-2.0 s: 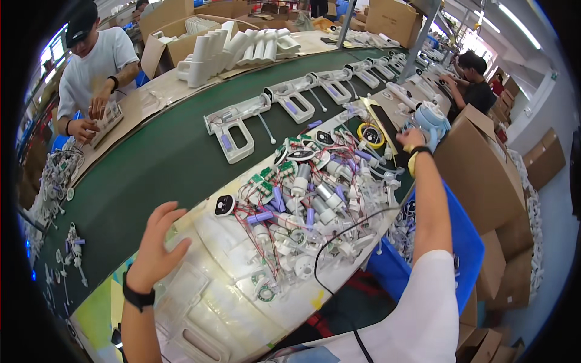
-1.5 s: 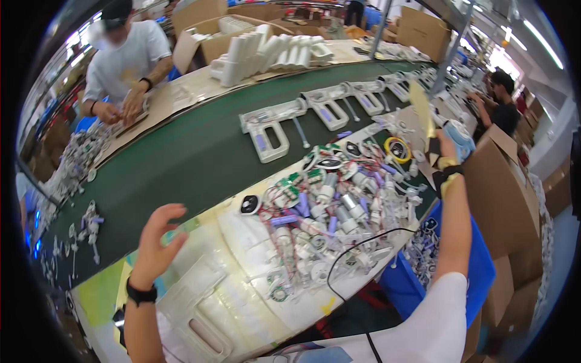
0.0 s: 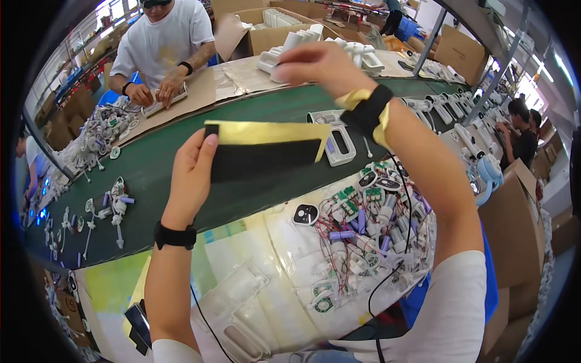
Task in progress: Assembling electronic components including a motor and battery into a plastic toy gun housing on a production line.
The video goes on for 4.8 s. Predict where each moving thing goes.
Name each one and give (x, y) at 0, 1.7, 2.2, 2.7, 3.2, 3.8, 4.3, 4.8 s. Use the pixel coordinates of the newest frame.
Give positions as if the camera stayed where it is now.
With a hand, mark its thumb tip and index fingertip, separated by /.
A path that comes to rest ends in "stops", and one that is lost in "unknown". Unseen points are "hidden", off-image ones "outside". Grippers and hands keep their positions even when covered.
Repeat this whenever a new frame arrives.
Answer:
yellow sheet of black foam pads: (265, 150) (229, 180) (208, 190) (197, 231) (210, 256) stops
small black foam pad: (280, 62) (351, 114) (357, 113) (363, 112) stops
small black foam pad: hidden (354, 137) (359, 136) (357, 131) (364, 135) (361, 136) (367, 136) (364, 132)
left hand: (216, 138)/(227, 133) (189, 199)/(185, 185) (168, 215)/(165, 201) (160, 256)/(151, 240) (169, 277)/(156, 258) (165, 280)/(156, 264) (163, 277)/(155, 265) (161, 279)/(152, 265)
right hand: (279, 74)/(278, 66) (357, 148)/(354, 138) (360, 126)/(357, 114) (360, 138)/(356, 131) (367, 145)/(360, 136) (365, 149)/(360, 136) (367, 134)/(362, 131) (361, 130)/(357, 126)

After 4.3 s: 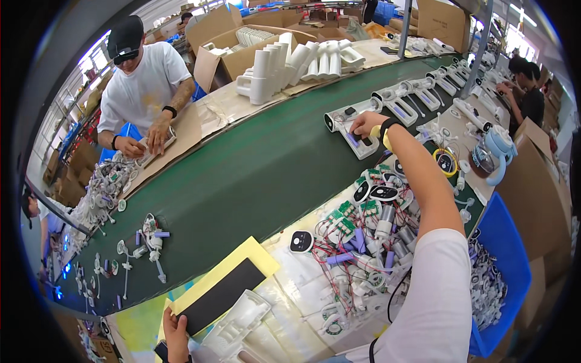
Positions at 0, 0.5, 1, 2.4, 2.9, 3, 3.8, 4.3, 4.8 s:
yellow sheet of black foam pads: (221, 290) (219, 293) (211, 314) (204, 346) stops
white toy gun housing: (236, 329) (236, 329) (236, 329) (236, 329) (236, 329) (236, 329) (236, 329) (236, 329) (254, 336)
wired motor and battery assembly: (153, 240) (153, 240) (153, 240) (174, 291) (203, 269) (210, 276) (230, 316) (230, 326) (233, 322)
left hand: (183, 316)/(175, 306) (182, 318)/(172, 307) (203, 323)/(173, 307) (190, 312)/(166, 271) (180, 298)/(168, 281) (192, 311)/(177, 298) (212, 343)/(202, 320) (227, 356)/(207, 335) (241, 362)/(219, 343)
right hand: (355, 134)/(350, 133) (349, 131)/(344, 128) (342, 97)/(339, 80) (170, 293)/(156, 305) (209, 268)/(201, 252) (226, 268)/(212, 260) (236, 313)/(218, 301) (238, 343)/(234, 336) (270, 356)/(251, 347)

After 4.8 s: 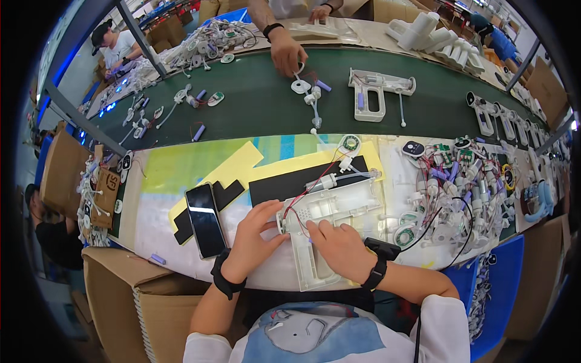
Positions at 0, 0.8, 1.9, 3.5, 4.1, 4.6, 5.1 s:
white toy gun housing: (322, 213) (321, 211) (321, 225) (317, 226) (314, 225) (312, 234) (312, 234)
wired motor and battery assembly: (323, 182) (314, 181) (315, 186) (311, 187) (311, 185) (313, 185) (309, 180)
left hand: (286, 238)/(285, 203) (304, 216)/(310, 207) (298, 234)/(298, 232) (291, 233)/(290, 231) (292, 235)/(293, 235) (284, 235)/(282, 234) (315, 250)/(300, 203)
right hand: (322, 244)/(311, 224) (323, 236)/(326, 207) (299, 280)/(301, 252) (295, 280)/(298, 242) (294, 279)/(299, 241) (302, 276)/(298, 243) (339, 134)/(338, 127)

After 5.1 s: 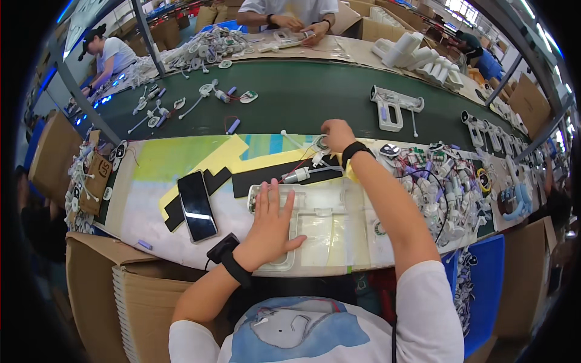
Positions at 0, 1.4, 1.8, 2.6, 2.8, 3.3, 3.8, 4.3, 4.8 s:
white toy gun housing: (301, 207) (301, 207) (301, 207) (287, 192) (291, 190) (285, 201) (281, 200) (276, 192) (259, 191)
wired motor and battery assembly: (298, 175) (287, 173) (284, 171) (277, 177) (279, 180) (280, 189) (275, 192) (276, 188) (261, 188)
left hand: (303, 238)/(290, 191) (294, 232)/(287, 206) (289, 231)/(284, 205) (293, 223)/(286, 199) (290, 220)/(287, 196) (273, 203)/(276, 184) (256, 205)/(257, 185) (300, 211)/(311, 189) (307, 200)/(308, 192)
right hand: (325, 138)/(323, 132) (316, 201)/(313, 203) (301, 175)/(310, 173) (315, 198)/(307, 194) (313, 202)/(306, 198) (315, 203)/(309, 197) (315, 202)/(307, 196) (334, 183)/(330, 168) (310, 154)/(319, 152)

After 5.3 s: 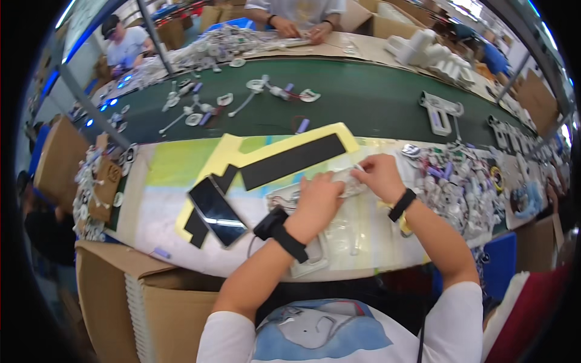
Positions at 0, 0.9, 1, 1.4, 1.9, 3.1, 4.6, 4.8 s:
yellow sheet of black foam pads: (293, 159) (293, 159) (293, 159) (282, 155) (289, 160) (292, 152) stops
white toy gun housing: (295, 200) (295, 201) (299, 201) (314, 207) (314, 207) (314, 207) (406, 110) (409, 109)
wired motor and battery assembly: (295, 195) (295, 198) (299, 198) (309, 197) (309, 197) (309, 197) (404, 102) (407, 101)
small black foam pad: hidden hidden hidden hidden (363, 124) (303, 192) (407, 95) (410, 94)
small black foam pad: hidden hidden hidden hidden hidden (290, 258) (400, 114) (404, 113)
left hand: (340, 204)/(339, 196) (339, 205)/(337, 196) (341, 205)/(340, 195) (319, 163)/(316, 146) (335, 162)/(331, 144) (291, 274)/(270, 234) (274, 222)/(270, 198) (295, 140)/(299, 129)
right hand: (352, 173)/(360, 170) (350, 176)/(360, 178) (353, 177)/(363, 177) (338, 149)/(332, 137) (355, 130)/(362, 121) (306, 271)/(301, 258) (407, 121)/(413, 117) (414, 117)/(418, 113)

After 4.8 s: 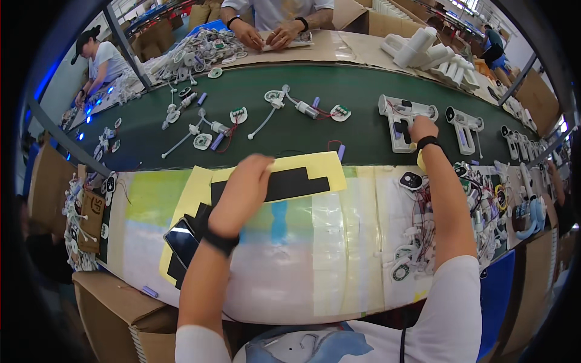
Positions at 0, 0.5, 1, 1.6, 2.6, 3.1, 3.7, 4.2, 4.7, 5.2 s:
white toy gun housing: (404, 118) (425, 125) stops
wired motor and battery assembly: (402, 108) (414, 110) (414, 110) (414, 110) (414, 110) (414, 110) (414, 110) hidden hidden hidden
wired motor and battery assembly: (307, 109) (307, 109) (307, 109) (322, 112) (475, 95) (479, 193) (456, 279) hidden hidden hidden
wired motor and battery assembly: (220, 128) (220, 128) (220, 128) (220, 128) (218, 91) (481, 292) (418, 271) hidden hidden hidden
loose purple battery: (341, 152) (309, 129) (181, 206) hidden hidden hidden hidden hidden hidden hidden
thin red and black wire: (333, 143) (260, 133) (120, 189) hidden hidden hidden hidden hidden (115, 205) (115, 205)
open cardboard box of housings: (132, 325) (132, 325) (132, 325) (132, 325) (132, 325) (132, 325) (132, 325) (132, 325) (121, 350) (119, 341)
left hand: (268, 175)/(273, 161) (256, 138)/(254, 135) (105, 174)/(103, 173) (186, 136)/(176, 127) (185, 46)/(194, 49) (508, 193)/(505, 139) (348, 211)/(338, 169) (172, 347)/(139, 316) outside outside
right hand: (410, 128)/(414, 123) (312, 132)/(307, 127) (233, 114)/(226, 110) (350, 117)/(359, 108) outside unknown

